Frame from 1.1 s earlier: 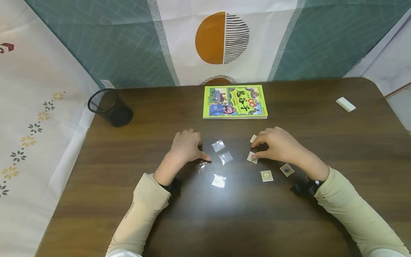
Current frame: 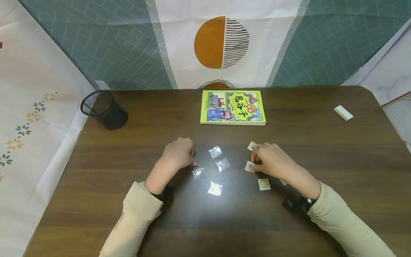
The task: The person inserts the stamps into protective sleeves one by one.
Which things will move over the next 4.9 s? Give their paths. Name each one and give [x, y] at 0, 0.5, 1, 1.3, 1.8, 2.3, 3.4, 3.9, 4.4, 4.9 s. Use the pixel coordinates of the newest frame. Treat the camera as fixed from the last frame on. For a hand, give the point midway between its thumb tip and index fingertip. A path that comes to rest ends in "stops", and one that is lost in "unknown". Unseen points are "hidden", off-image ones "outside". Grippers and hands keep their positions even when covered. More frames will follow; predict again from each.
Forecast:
tan postage stamp: [250, 167] [250, 168] [247, 158] [248, 142] [248, 133] [240, 142] [237, 144] [236, 144] [238, 141] [235, 144]
clear plastic stamp sleeve: [194, 163] [195, 154] [203, 148] [215, 151] [224, 150] [229, 155] [233, 151] stops
left hand: [192, 163] [196, 154] [202, 147] [213, 150] [224, 150] [229, 156] [232, 153] stops
right hand: [251, 169] [251, 169] [249, 159] [249, 144] [248, 136] [243, 142] [242, 145] stops

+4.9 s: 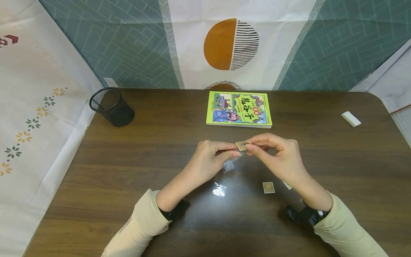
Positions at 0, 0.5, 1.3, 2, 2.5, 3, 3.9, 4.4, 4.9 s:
tan postage stamp: [243, 146] [242, 147] [243, 146] [244, 145] [243, 148] [243, 150] [244, 152] [246, 153] [246, 156]
left hand: [239, 153] [237, 151] [236, 150] [236, 150] [237, 151] [237, 154] [239, 155] [240, 156] [242, 162]
right hand: [247, 147] [246, 149] [247, 149] [247, 147] [248, 151] [247, 152] [250, 155] stops

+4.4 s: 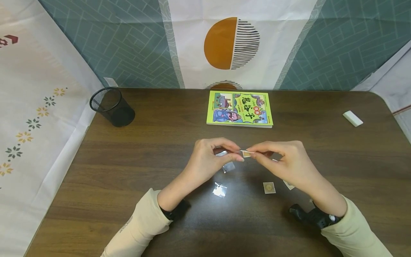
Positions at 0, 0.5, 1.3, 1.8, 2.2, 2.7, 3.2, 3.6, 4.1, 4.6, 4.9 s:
tan postage stamp: [247, 153] [246, 156] [239, 144] [241, 145] [242, 151] [248, 141] [244, 144] [241, 144] stops
clear plastic stamp sleeve: [243, 154] [244, 157] [237, 146] [239, 148] [239, 153] [239, 146] stops
left hand: [240, 156] [242, 162] [236, 147] [239, 150] [242, 155] [241, 146] [240, 146] [239, 145] [237, 143] [237, 143] [239, 146]
right hand: [250, 156] [248, 157] [246, 156] [248, 149] [248, 154] [254, 144] [251, 148] [248, 150] stops

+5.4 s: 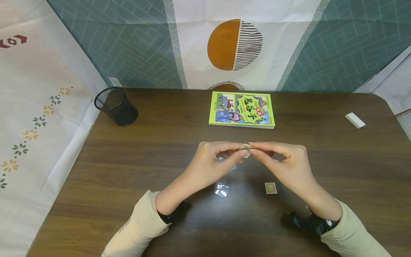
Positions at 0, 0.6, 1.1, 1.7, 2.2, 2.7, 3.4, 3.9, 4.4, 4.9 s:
tan postage stamp: [245, 151] [244, 153] [246, 155] [246, 157] [242, 155] [242, 155] [242, 152] [226, 152] [206, 151] [205, 154]
clear plastic stamp sleeve: [245, 151] [244, 153] [246, 155] [246, 157] [242, 155] [242, 155] [242, 152] [226, 152] [206, 151] [205, 154]
left hand: [245, 154] [243, 154] [243, 157] [242, 158] [239, 156] [239, 156] [243, 156] [225, 152] [204, 150] [201, 152]
right hand: [250, 152] [249, 154] [250, 156] [249, 159] [245, 163] [244, 161] [246, 152] [246, 154] [254, 150] [265, 145]

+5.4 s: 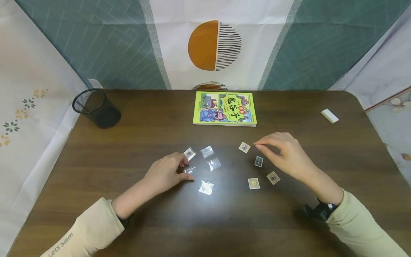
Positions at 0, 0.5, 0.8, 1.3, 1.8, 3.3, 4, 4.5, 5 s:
tan postage stamp: [274, 178] [274, 178] [274, 178] [271, 176] [272, 176] [234, 138] [229, 143] [226, 146] [226, 148]
clear plastic stamp sleeve: [190, 172] [191, 173] [190, 174] [187, 178] [191, 162] [224, 155] [225, 152] stops
left hand: [188, 172] [186, 177] [185, 178] [182, 182] [188, 164] [223, 156] stops
right hand: [255, 148] [270, 170] [275, 177] [270, 175] [270, 178] [234, 139] [230, 144] [229, 147] [229, 149]

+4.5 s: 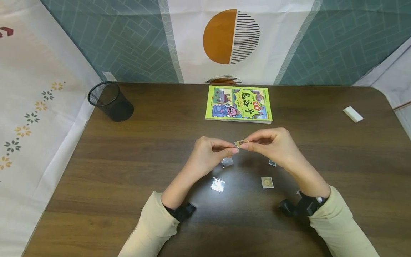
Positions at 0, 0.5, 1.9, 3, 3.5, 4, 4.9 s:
tan postage stamp: [241, 144] [241, 146] [245, 147] [248, 153] [241, 143] [243, 143] [239, 142]
clear plastic stamp sleeve: [238, 149] [239, 150] [243, 151] [245, 154] [240, 145] stops
left hand: [235, 151] [237, 153] [240, 153] [244, 157] [241, 151] [243, 151] [242, 148]
right hand: [243, 145] [243, 147] [248, 149] [250, 156] [247, 146] [249, 142] [245, 145]

